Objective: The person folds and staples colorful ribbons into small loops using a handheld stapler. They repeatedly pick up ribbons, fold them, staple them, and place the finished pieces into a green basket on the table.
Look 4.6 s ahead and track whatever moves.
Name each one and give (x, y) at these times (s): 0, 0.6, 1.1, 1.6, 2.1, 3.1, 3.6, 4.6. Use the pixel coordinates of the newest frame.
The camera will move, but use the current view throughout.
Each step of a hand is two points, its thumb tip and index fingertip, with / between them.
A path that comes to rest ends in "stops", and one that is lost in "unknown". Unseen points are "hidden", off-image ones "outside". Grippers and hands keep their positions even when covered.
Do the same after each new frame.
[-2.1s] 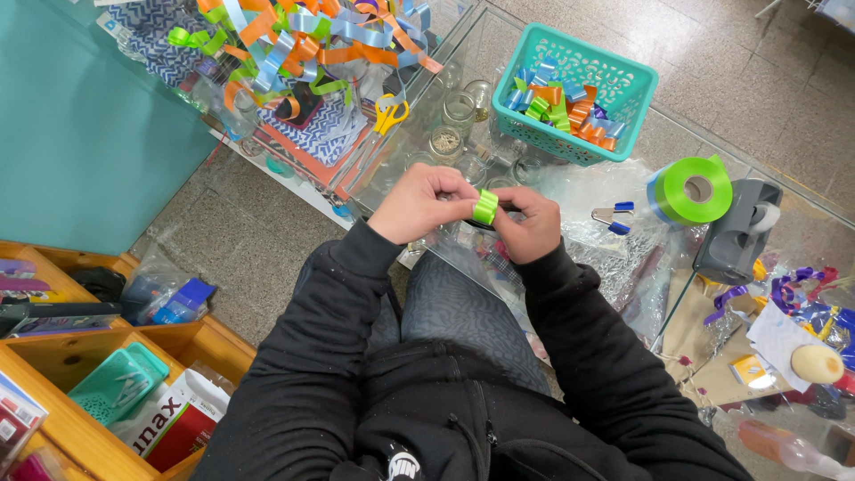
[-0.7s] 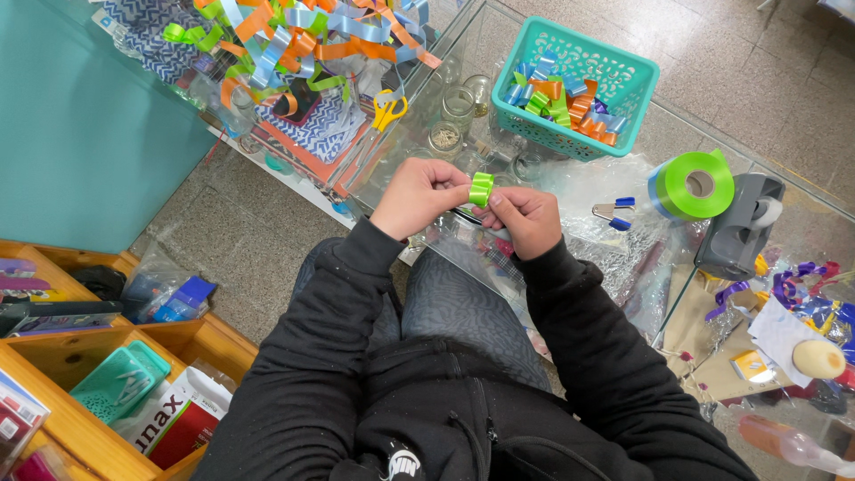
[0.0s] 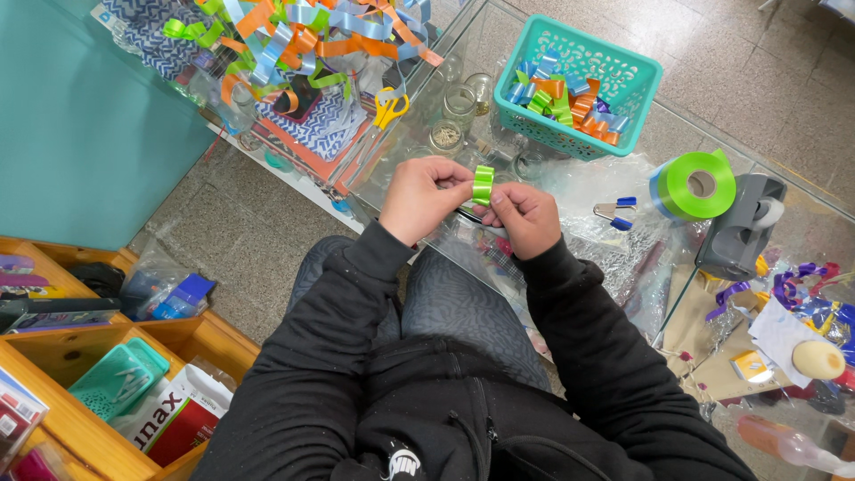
green ribbon strip: (482, 184) (475, 177) (468, 181) (487, 214) (479, 205) (483, 206) (483, 170) (486, 182)
left hand: (477, 187)/(476, 181) (461, 170)/(462, 165) (444, 158)/(448, 153) (480, 182)/(483, 182) (477, 183)/(476, 187) (479, 201)/(479, 207) (476, 190)/(477, 188) (473, 206)/(473, 198)
right hand: (493, 188)/(480, 204) (493, 189)/(485, 202) (512, 177)/(501, 177) (499, 188)/(495, 187) (477, 201)/(489, 196) (490, 194)/(492, 201) (507, 184)/(509, 183) (487, 201)/(486, 196)

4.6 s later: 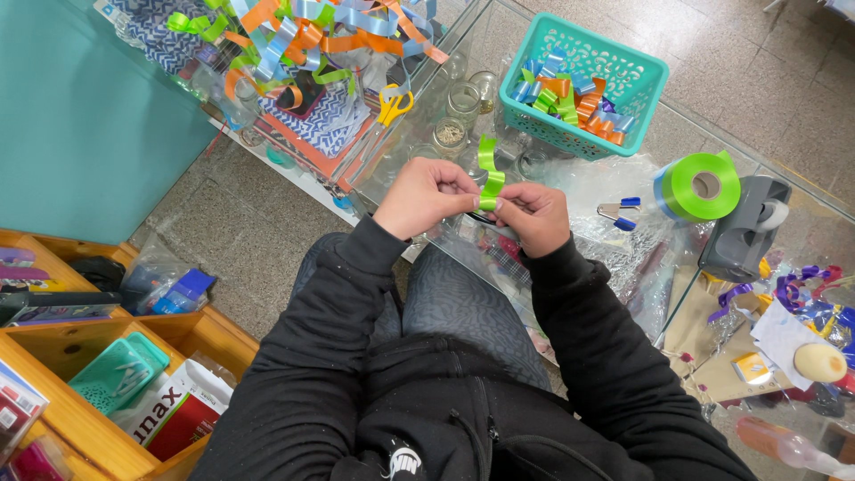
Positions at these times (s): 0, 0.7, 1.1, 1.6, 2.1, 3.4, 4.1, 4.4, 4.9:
green ribbon strip: (492, 180) (496, 179) (495, 194) (490, 198) (484, 180) (485, 199) stops
left hand: (478, 205)/(478, 196) (485, 201)/(483, 195) (485, 203)/(484, 196) (483, 199)/(481, 192) (475, 183)/(476, 178) (477, 199)/(478, 194) stops
right hand: (492, 200)/(491, 195) (506, 191)/(503, 182) (500, 192)/(499, 190) (501, 196)/(492, 200) stops

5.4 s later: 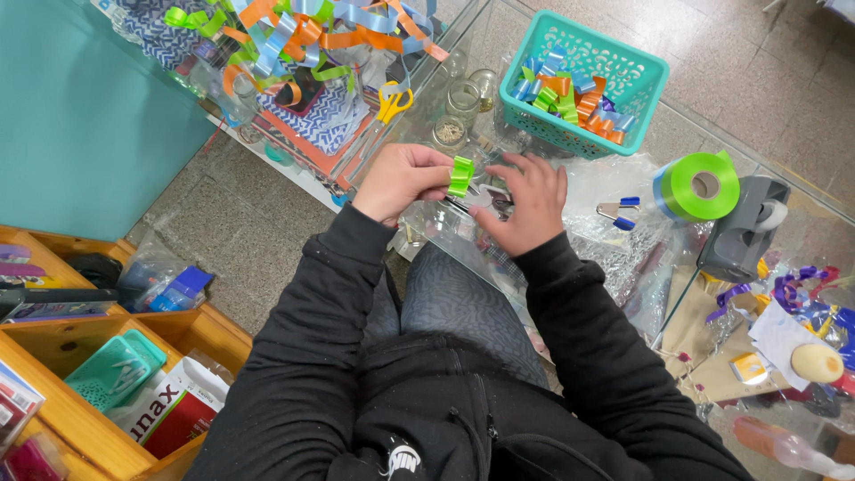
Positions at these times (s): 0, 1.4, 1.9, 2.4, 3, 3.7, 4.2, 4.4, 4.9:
green ribbon strip: (461, 176) (434, 187) (445, 198) (447, 191) (435, 136) (551, 95) hidden hidden hidden
light blue ribbon strip: hidden hidden hidden hidden hidden hidden (408, 67) (406, 72) (455, 109)
left hand: (455, 175)/(457, 166) (424, 185)/(433, 178) (432, 192)/(441, 186) (436, 188)/(438, 186) (430, 140)/(433, 143) (541, 70)/(548, 69) (399, 119)/(402, 101) (400, 113)/(408, 103) (440, 118)/(435, 96)
right hand: (472, 207)/(489, 170) (463, 231)/(470, 193) (466, 226)/(478, 208) (470, 223)/(476, 200) (461, 232)/(485, 187) (461, 226)/(489, 185) (462, 229)/(480, 183) stops

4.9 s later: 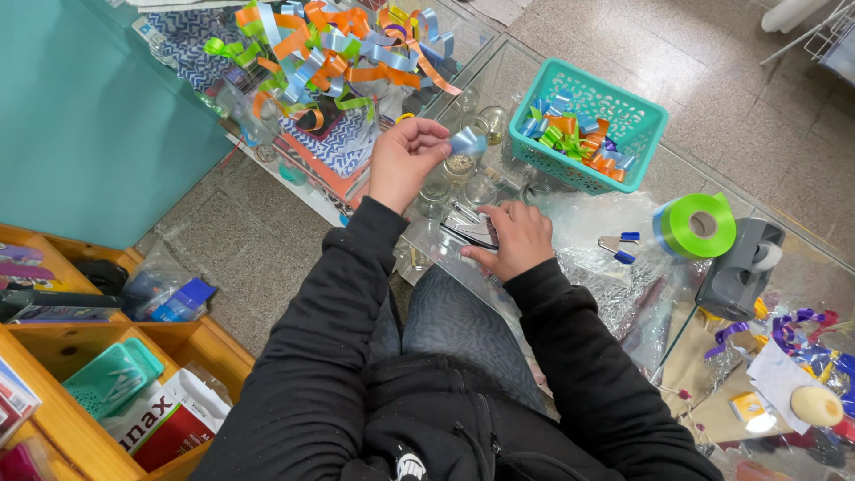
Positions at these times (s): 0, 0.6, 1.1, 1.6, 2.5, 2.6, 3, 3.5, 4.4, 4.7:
light blue ribbon strip: (465, 142) (493, 197) (510, 222) (506, 222) (501, 224) (498, 226) (495, 229) (496, 207) (505, 215) (503, 215)
left hand: (450, 149)/(447, 129) (485, 215)/(487, 207) (504, 228)/(510, 215) (505, 211)/(512, 197) (501, 209)/(505, 199) (499, 211)/(501, 203) (498, 216)/(498, 208) (488, 195)/(491, 190) (495, 214)/(493, 209) (492, 214)/(490, 211)
right hand: (466, 254)/(482, 210) (502, 211)/(506, 196) (502, 219)/(510, 217) (516, 210)/(507, 214) (515, 206)/(506, 208) (514, 211)/(505, 217) (511, 211)/(505, 218) (525, 212)/(494, 225) (522, 204)/(508, 233) (520, 204)/(507, 232)

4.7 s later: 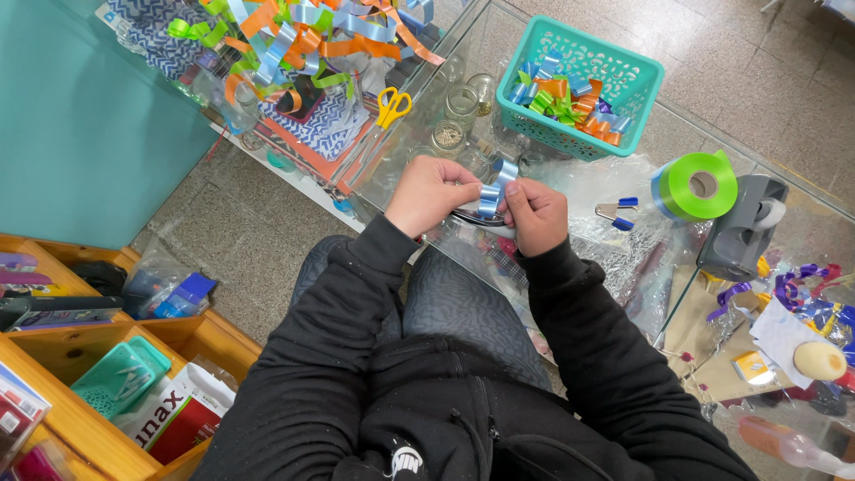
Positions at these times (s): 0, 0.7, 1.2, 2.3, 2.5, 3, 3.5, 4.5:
black and chrome stapler: (481, 216) (481, 216) (481, 216) (481, 216) (481, 216) (481, 216) (481, 216) (476, 196)
light blue ribbon strip: (494, 191) (491, 189) (488, 191) (487, 188) (487, 189) (495, 194) (491, 194) (430, 168)
left hand: (482, 191)/(480, 187) (486, 190)/(482, 186) (480, 189)/(483, 182) (478, 184)/(476, 181) (482, 183)/(479, 178) (487, 190)/(487, 182) (483, 193)/(484, 182) (424, 167)/(428, 154)
right hand: (511, 178)/(500, 208) (495, 191)/(495, 199) (511, 187)/(514, 178) (496, 192)/(503, 165) (496, 192)/(514, 151) (496, 193)/(516, 150) (498, 193)/(509, 160) (472, 218)/(486, 187)

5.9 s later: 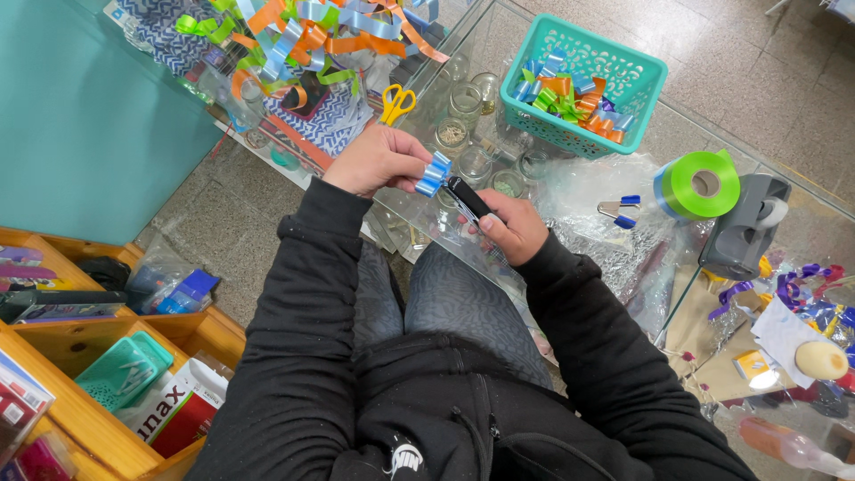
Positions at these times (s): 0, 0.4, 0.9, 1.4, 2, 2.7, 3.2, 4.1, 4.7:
light blue ribbon strip: (434, 174) (440, 180) (449, 187) (453, 185) (450, 151) (579, 55) (565, 62) stops
orange ribbon strip: (366, 44) (366, 44) (366, 44) (366, 44) (366, 44) (366, 44) (358, 35) (424, 62) (458, 118)
left hand: (426, 173)/(435, 165) (429, 175)/(440, 168) (437, 180)/(450, 175) (443, 178)/(448, 176) (444, 148)/(447, 144) (559, 71)/(562, 54) (409, 70)/(408, 34) (409, 66)/(418, 69) (436, 110)/(434, 114)
right hand: (478, 215)/(462, 208) (466, 229)/(472, 200) (475, 220)/(484, 211) (475, 217)/(488, 206) (468, 209)/(495, 183) (470, 215)/(500, 173) (470, 217)/(496, 173) (468, 225)/(493, 179) (468, 223)/(492, 179)

